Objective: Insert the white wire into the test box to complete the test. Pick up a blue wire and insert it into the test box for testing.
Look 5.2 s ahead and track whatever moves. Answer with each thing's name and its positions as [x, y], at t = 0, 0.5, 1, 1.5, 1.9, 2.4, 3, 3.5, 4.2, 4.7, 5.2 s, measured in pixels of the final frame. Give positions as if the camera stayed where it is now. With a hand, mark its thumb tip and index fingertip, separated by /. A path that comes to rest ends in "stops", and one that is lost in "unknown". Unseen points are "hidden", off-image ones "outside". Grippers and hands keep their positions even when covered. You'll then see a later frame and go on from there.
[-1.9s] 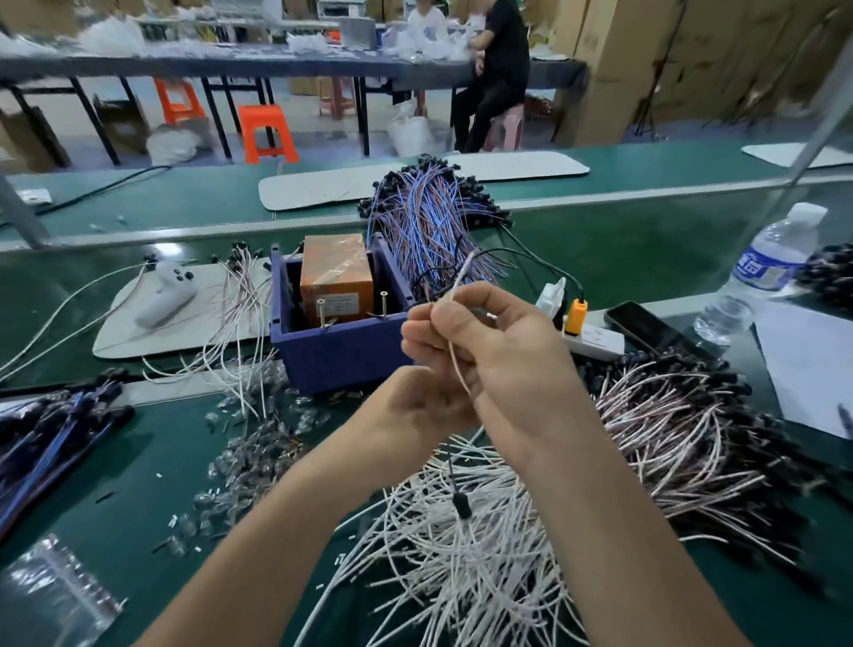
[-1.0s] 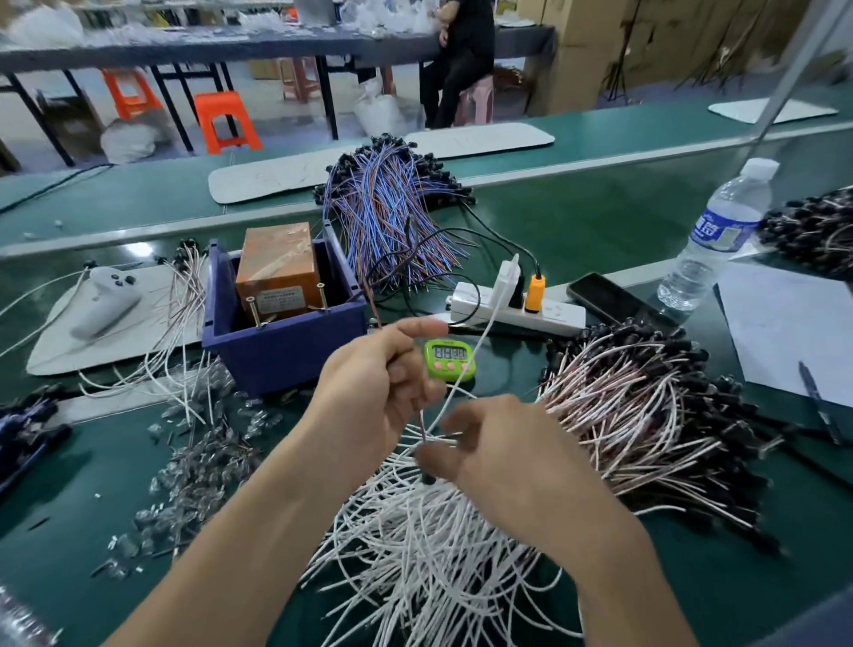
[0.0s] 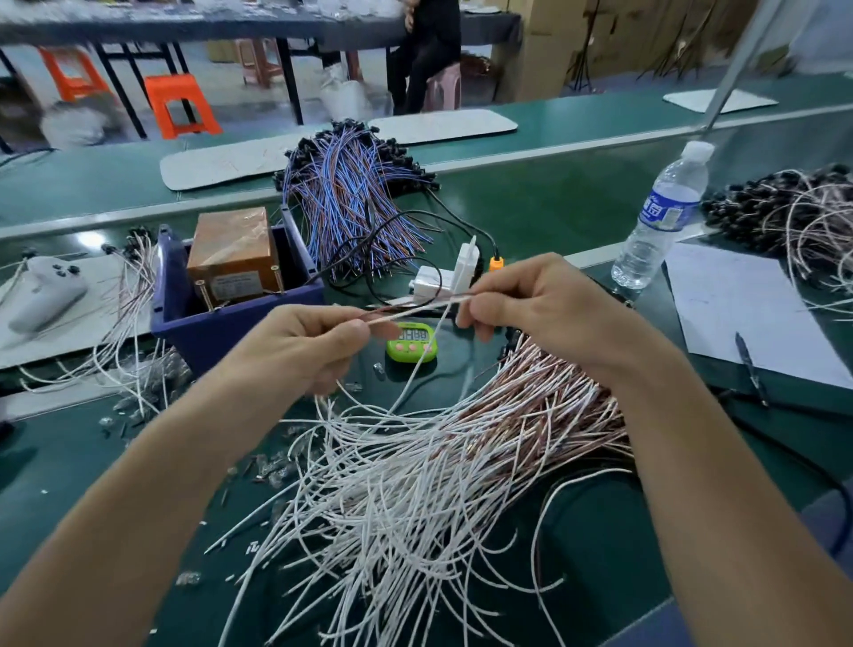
white and brown wire with black socket: [416, 308] [487, 379] hidden hidden hidden hidden hidden hidden hidden hidden hidden
left hand: [366, 328]/[399, 335] [398, 412]/[383, 447] [423, 418]/[450, 400] [463, 422]/[432, 425] [433, 405]/[438, 370] [126, 396]/[163, 425] outside outside outside outside outside
right hand: [468, 308]/[459, 324] [588, 320]/[555, 321] [580, 347]/[528, 318] [494, 375]/[495, 406] [428, 363]/[413, 370] [181, 395]/[147, 409] outside outside outside outside outside

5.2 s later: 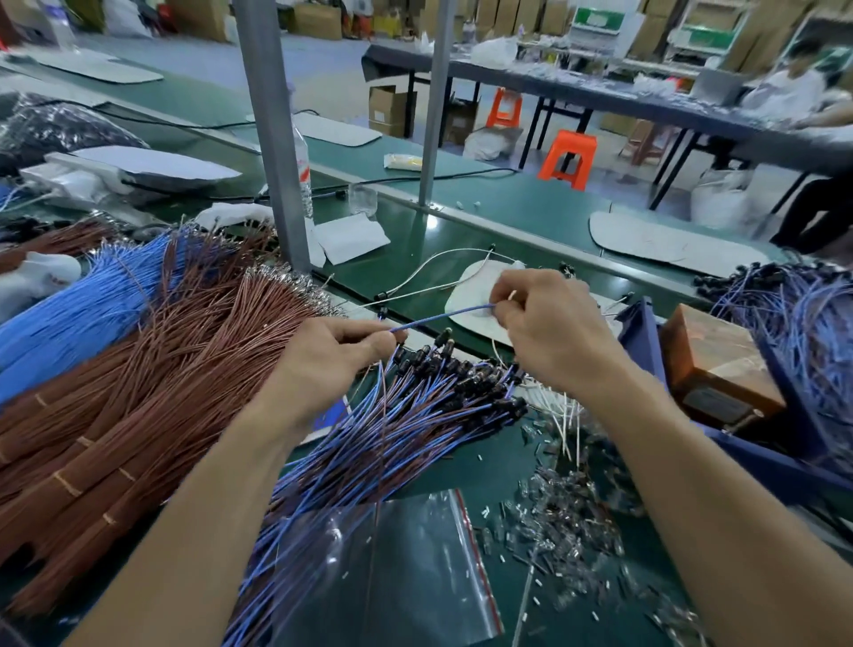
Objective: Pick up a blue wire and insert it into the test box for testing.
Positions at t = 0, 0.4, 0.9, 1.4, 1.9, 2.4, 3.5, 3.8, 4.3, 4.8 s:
blue and brown wire with black socket: [420, 321] [574, 406] [755, 535] [649, 535] [729, 620] [715, 623] outside outside [828, 645] [742, 643]
left hand: [394, 341]/[407, 333] [540, 379]/[556, 364] [731, 526]/[722, 542] [622, 461]/[613, 471] [695, 550]/[676, 538] [602, 453]/[631, 496] [573, 424]/[583, 436] [535, 408]/[548, 416] [548, 408]/[568, 417] [685, 535]/[706, 523]
right hand: [500, 301]/[490, 314] [695, 447]/[624, 364] [797, 560]/[763, 521] [667, 585]/[650, 579] [664, 549]/[664, 572] [689, 558]/[693, 585] outside outside outside [709, 552]/[682, 539]

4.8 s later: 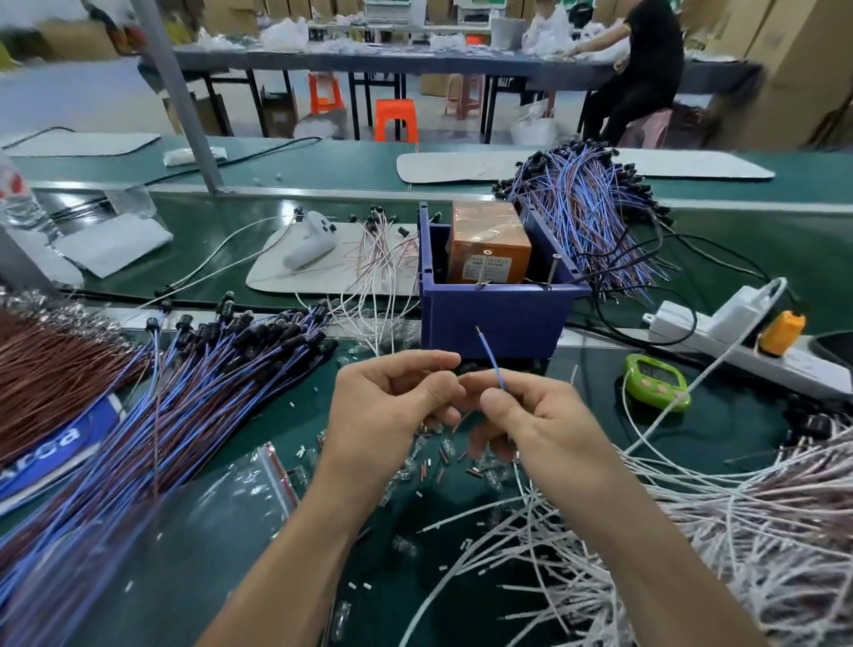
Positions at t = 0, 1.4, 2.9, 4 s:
blue and brown wire with black socket: [513, 447] [555, 402] [531, 387] [503, 395]
left hand: [455, 381]/[462, 361] [377, 266]/[385, 260] [339, 181]/[348, 181] [386, 238]/[408, 250]
right hand: [481, 387]/[447, 384] [679, 203]/[688, 203] [662, 170]/[664, 173] [629, 335]/[608, 300]

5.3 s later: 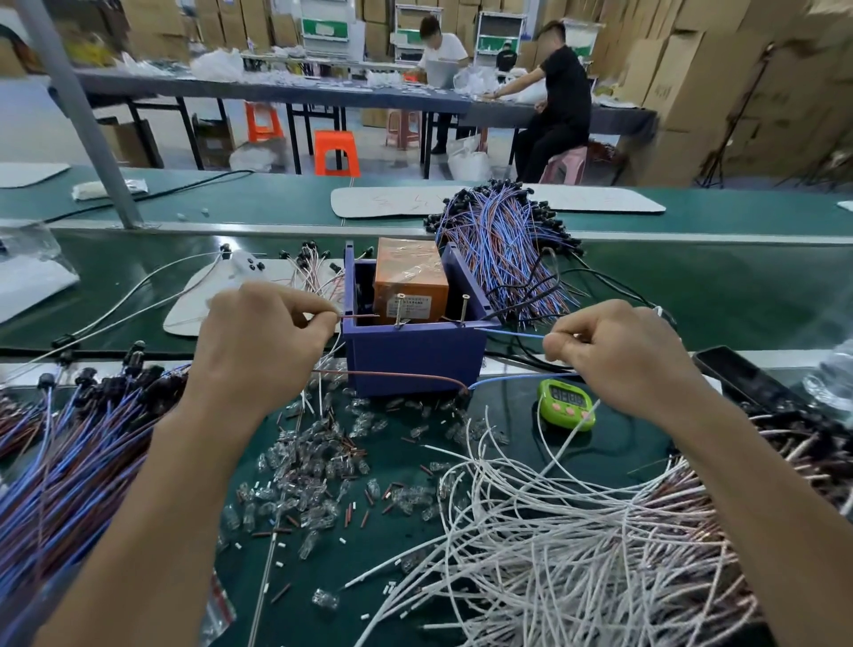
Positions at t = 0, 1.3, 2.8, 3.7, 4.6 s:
blue and brown wire with black socket: [469, 387] [477, 388] [486, 391] [475, 385] [418, 387]
left hand: [331, 310]/[338, 306] [353, 312]/[360, 313] [358, 309]/[373, 321] [356, 303]/[370, 316] [417, 254]/[423, 264]
right hand: [549, 338]/[547, 353] [543, 319]/[550, 343] [549, 329]/[550, 343] [532, 313]/[538, 335] [432, 281]/[429, 324]

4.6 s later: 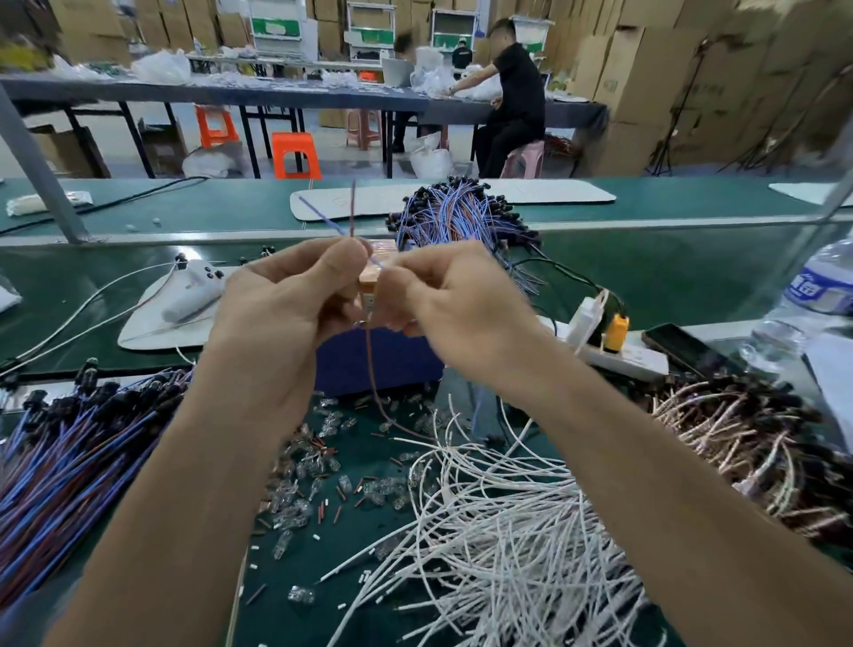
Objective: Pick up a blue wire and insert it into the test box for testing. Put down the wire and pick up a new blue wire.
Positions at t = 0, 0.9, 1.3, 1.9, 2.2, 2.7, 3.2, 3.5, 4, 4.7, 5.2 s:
blue and brown wire with black socket: [375, 380] [320, 357] [439, 436] [460, 471] [461, 478] [521, 487] outside [775, 620] [723, 561] outside outside
bundle of white and brown wires: [600, 507] [600, 507] [600, 507] [600, 507] [600, 507] [600, 507] [600, 507] [608, 514] [609, 482] [626, 487] [626, 487]
left hand: [362, 252]/[370, 261] [159, 323]/[159, 347] [441, 439]/[440, 368] [436, 487]/[460, 452] [438, 493]/[472, 449] [450, 483]/[480, 470] [632, 551]/[652, 519] [639, 576]/[620, 441] [624, 505]/[648, 419] [727, 601]/[737, 645] [641, 558]/[658, 568]
right hand: [382, 278]/[383, 319] [423, 360]/[406, 373] [451, 420]/[421, 418] [471, 463]/[450, 478] [470, 466]/[465, 493] [550, 445]/[515, 437] [737, 610]/[741, 596] [699, 552]/[726, 563] [702, 510]/[718, 519] [799, 560]/[806, 569] [763, 560]/[768, 574]

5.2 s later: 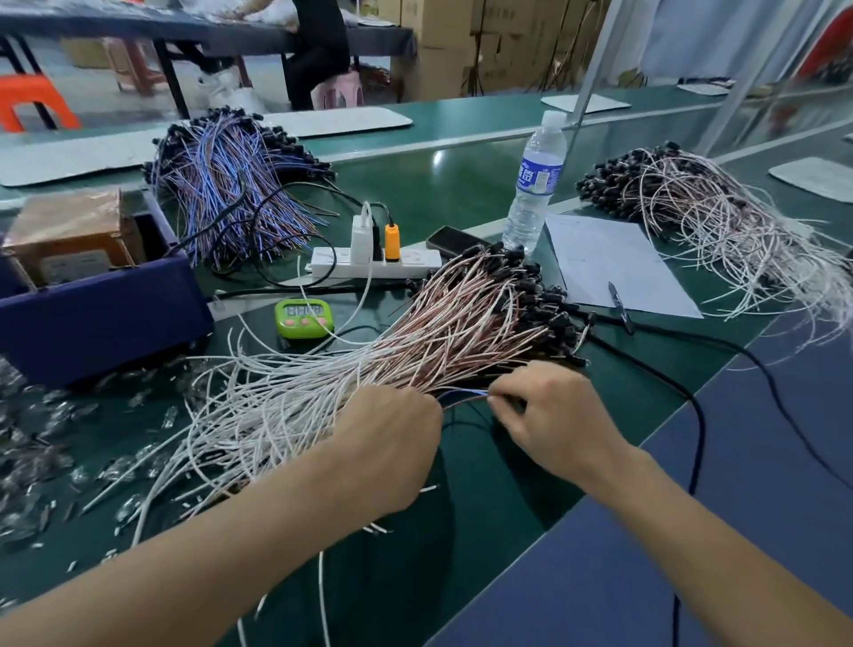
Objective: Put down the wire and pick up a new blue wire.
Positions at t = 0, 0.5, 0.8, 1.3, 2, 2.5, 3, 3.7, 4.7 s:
blue and brown wire with black socket: [453, 404] [493, 451] [497, 501] [474, 495] [474, 495] [474, 495] [474, 495] hidden hidden
left hand: [406, 431]/[413, 433] [455, 435]/[449, 448] [462, 494]/[460, 485] [412, 426]/[438, 419] [421, 410]/[447, 386] [383, 378]/[399, 385] outside outside outside
right hand: [494, 397]/[499, 406] [545, 387]/[528, 392] [563, 392]/[527, 386] [515, 390]/[487, 393] [523, 361]/[500, 365] [401, 365]/[370, 366] outside outside [187, 306]/[152, 319]

